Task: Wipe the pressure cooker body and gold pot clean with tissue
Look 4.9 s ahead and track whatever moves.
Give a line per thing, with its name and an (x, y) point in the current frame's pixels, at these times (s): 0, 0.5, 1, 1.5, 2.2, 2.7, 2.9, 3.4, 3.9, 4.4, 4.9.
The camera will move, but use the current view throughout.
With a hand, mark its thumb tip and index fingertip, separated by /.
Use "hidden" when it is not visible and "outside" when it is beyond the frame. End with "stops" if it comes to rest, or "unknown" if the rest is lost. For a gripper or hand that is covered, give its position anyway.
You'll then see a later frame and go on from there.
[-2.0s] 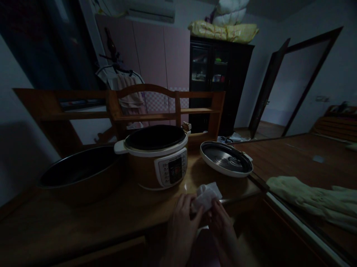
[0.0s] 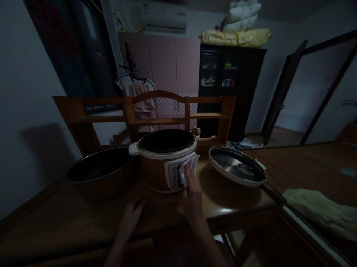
white tissue: (189, 168) (182, 179) (179, 172) (186, 186) (188, 181) (184, 186) (184, 191) (186, 187) (176, 193) (181, 175) (180, 183)
right hand: (188, 188)/(189, 163) (180, 198)/(179, 177) (176, 190)/(174, 170) (187, 200)/(184, 183) (189, 190)/(187, 180) (184, 196)/(181, 186) (188, 197)/(184, 189) (186, 194)/(184, 186) (182, 197)/(178, 191) (184, 186)/(179, 175) (184, 192)/(178, 185)

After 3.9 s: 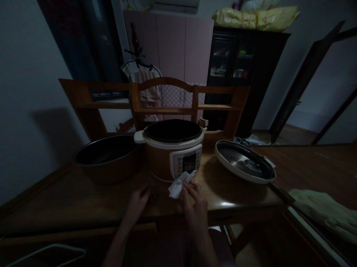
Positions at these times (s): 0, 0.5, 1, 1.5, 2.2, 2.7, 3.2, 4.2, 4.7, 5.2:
white tissue: (181, 184) (187, 167) (185, 175) (192, 173) (186, 170) (189, 182) (196, 170) (201, 184) (207, 185) (207, 186)
left hand: (153, 185)/(155, 193) (154, 185)/(155, 194) (154, 185)/(155, 193) (154, 185)/(154, 194) (154, 185)/(155, 194) (154, 185)/(155, 194) (154, 185)/(155, 193) (146, 172)/(151, 169) (174, 134)/(170, 145) (170, 136)/(167, 146)
right hand: (186, 188)/(182, 182) (189, 177)/(185, 167) (189, 183)/(182, 176) (199, 181)/(194, 175) (193, 175)/(186, 170) (195, 180)/(188, 180) (206, 174)/(198, 170) (209, 178)/(206, 184) (215, 179)/(212, 185) (213, 178)/(211, 185)

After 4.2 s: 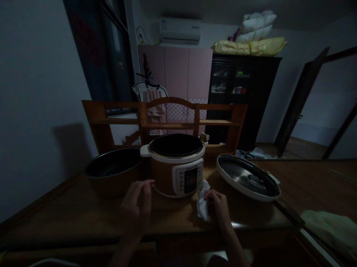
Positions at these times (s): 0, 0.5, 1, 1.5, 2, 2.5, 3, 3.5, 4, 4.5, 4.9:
white tissue: (203, 200) (209, 201) (209, 202) (208, 202) (209, 202) (208, 202) (208, 202) (212, 198) (221, 183) (224, 167) (222, 167)
left hand: (150, 186)/(155, 183) (177, 149)/(173, 159) (173, 151)/(170, 160) (168, 154)/(170, 162) (165, 153)/(168, 161) (165, 148)/(169, 156) (174, 148)/(173, 149) (200, 143)/(194, 148) (221, 173)/(221, 174) (220, 158)/(221, 160) (210, 152)/(211, 153)
right hand: (211, 194)/(208, 201) (217, 195)/(214, 201) (215, 193)/(213, 201) (215, 193)/(213, 201) (215, 192)/(212, 200) (214, 192)/(212, 201) (215, 193)/(212, 201) (217, 190)/(216, 194) (218, 191)/(216, 188) (236, 185)/(249, 174) (236, 179)/(237, 182)

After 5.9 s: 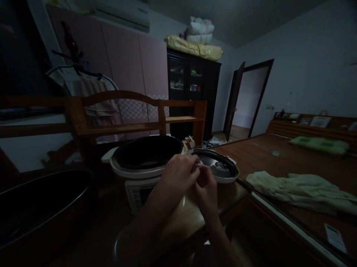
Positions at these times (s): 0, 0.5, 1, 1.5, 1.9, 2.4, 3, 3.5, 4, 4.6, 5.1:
white tissue: (197, 165) (208, 169) (184, 174) (177, 178) (180, 186) (182, 189) (182, 184) (184, 182) (186, 183) (186, 184) (179, 180)
left hand: (198, 169)/(200, 171) (211, 169)/(211, 169) (158, 151)/(155, 153) (147, 150)/(144, 153) (147, 152)/(144, 153) (149, 153)/(146, 155) (151, 153)/(147, 155) stops
right hand: (191, 175)/(195, 166) (200, 175)/(207, 168) (185, 178)/(181, 172) (180, 186)/(174, 177) (180, 198)/(177, 187) (183, 193)/(184, 183) (180, 196)/(184, 180) (181, 195)/(184, 182) (181, 193)/(183, 183) (181, 196)/(185, 181) (173, 204)/(179, 180)

